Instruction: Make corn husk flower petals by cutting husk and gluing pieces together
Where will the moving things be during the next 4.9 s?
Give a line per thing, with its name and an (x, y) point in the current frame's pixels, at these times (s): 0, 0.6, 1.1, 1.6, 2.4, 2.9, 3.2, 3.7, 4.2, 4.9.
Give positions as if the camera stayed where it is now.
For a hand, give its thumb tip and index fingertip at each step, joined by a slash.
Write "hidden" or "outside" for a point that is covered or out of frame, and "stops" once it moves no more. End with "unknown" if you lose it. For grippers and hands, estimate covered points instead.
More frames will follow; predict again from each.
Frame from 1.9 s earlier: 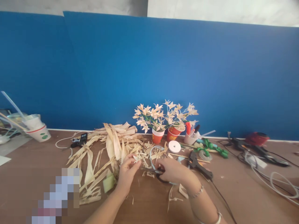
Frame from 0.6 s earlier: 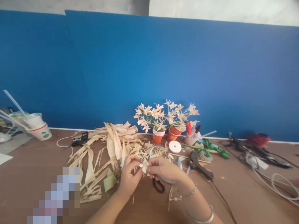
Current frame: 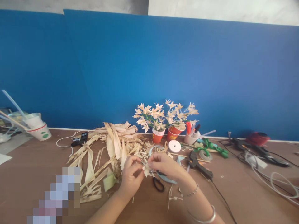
black-handled scissors: (156, 180) (156, 180) (156, 180) (156, 180) (156, 180) (156, 180) (156, 180) (156, 180) (156, 180) (159, 188)
small corn husk flower: (146, 169) (148, 173) (143, 164) (143, 165) (145, 166) (145, 166) (144, 165) (153, 155) hidden hidden
left hand: (143, 168)/(145, 171) (151, 174)/(147, 178) (142, 165)/(141, 169) (144, 167)/(143, 171) (145, 169)/(144, 174) (144, 169)/(144, 173) (142, 167)/(142, 173) (141, 164)/(142, 159) (141, 161)/(143, 158) (121, 154)/(123, 148)
right hand: (149, 166)/(149, 167) (149, 170)/(148, 172) (146, 171)/(148, 173) (149, 169)/(149, 169) (147, 168)/(149, 173) (147, 167)/(148, 171) (147, 166)/(148, 171) (155, 154)/(154, 157) (158, 158)/(155, 158) (163, 179)/(156, 169)

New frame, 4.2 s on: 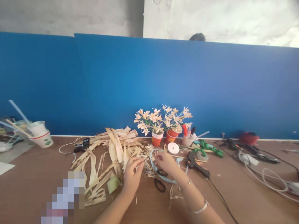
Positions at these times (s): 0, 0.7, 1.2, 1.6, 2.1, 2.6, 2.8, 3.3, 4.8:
black-handled scissors: (157, 177) (161, 182) (163, 183) (163, 183) (157, 200) (155, 201) (154, 201) (156, 200) (153, 206)
wide corn husk strip: (126, 157) (127, 157) (127, 150) (118, 160) (124, 164) (129, 161) stops
left hand: (143, 163)/(145, 161) (124, 157)/(125, 151) (126, 156)/(125, 154) (130, 159)/(128, 160) (134, 162)/(131, 160) (138, 164)/(134, 164) (137, 164)/(134, 165) (138, 163)/(134, 165) (136, 161)/(133, 162)
right hand: (159, 160)/(156, 161) (165, 180)/(158, 172) (163, 177)/(155, 165) (159, 173)/(154, 164) (144, 187)/(147, 178) (145, 190)/(146, 185) (145, 188)/(146, 184) (146, 188)/(146, 183) (147, 195)/(147, 191)

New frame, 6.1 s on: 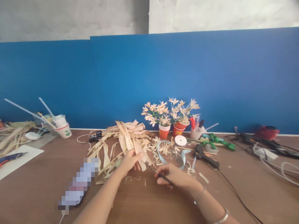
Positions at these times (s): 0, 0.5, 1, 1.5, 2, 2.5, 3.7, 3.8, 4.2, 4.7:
left hand: (145, 153)/(142, 156) (142, 150)/(139, 155) (142, 151)/(139, 155) (144, 152)/(141, 155) (142, 149)/(142, 150) (141, 148)/(141, 149) (142, 149)/(141, 149) (142, 149)/(141, 148) (141, 150)/(139, 148) (144, 153)/(143, 151)
right hand: (156, 184)/(157, 180) (157, 184)/(157, 181) (157, 185)/(157, 181) (157, 187)/(157, 183) (156, 184)/(158, 180) (156, 182)/(157, 179) (153, 177)/(156, 174) (154, 177)/(156, 174) (159, 178)/(159, 176) (160, 180)/(159, 178)

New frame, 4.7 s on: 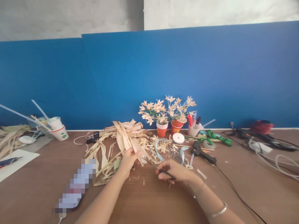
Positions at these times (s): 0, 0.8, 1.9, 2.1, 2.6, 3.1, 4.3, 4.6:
wide corn husk strip: (137, 149) (139, 151) (135, 149) (131, 149) (134, 150) stops

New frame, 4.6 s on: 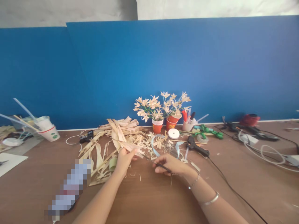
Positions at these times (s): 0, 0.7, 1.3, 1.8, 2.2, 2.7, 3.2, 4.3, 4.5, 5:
black-handled scissors: (156, 164) (155, 164) (155, 164) (156, 164) (157, 165) (155, 163) (154, 163) (155, 164) (155, 164) (154, 156)
right hand: (154, 172)/(154, 170) (156, 171)/(154, 171) (156, 171)/(154, 171) (157, 171)/(155, 171) (157, 172)/(155, 171) (153, 169)/(153, 168) (152, 169)/(153, 169) (151, 171)/(153, 170) (151, 171)/(153, 170) (153, 164)/(153, 162)

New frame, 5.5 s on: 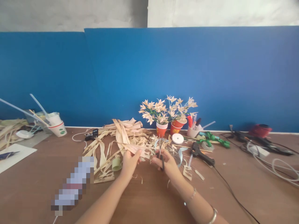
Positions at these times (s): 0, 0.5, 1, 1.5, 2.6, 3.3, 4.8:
black-handled scissors: (161, 156) (159, 156) (167, 151) (162, 153) (162, 156) (159, 157) (151, 165)
wide corn husk strip: (134, 149) (142, 151) (143, 153) (144, 156) (153, 153) (150, 155) (137, 149)
left hand: (142, 150)/(140, 153) (153, 157)/(153, 160) (153, 160)/(151, 165) (151, 163)/(150, 164) (156, 164)/(153, 167) (152, 160)/(150, 159) (142, 150)/(140, 151)
right hand: (152, 159)/(156, 154) (151, 157)/(156, 153) (159, 155)/(162, 151) (160, 155)/(157, 154) (155, 161)/(158, 157) (151, 164)/(156, 158) (143, 166)/(149, 168)

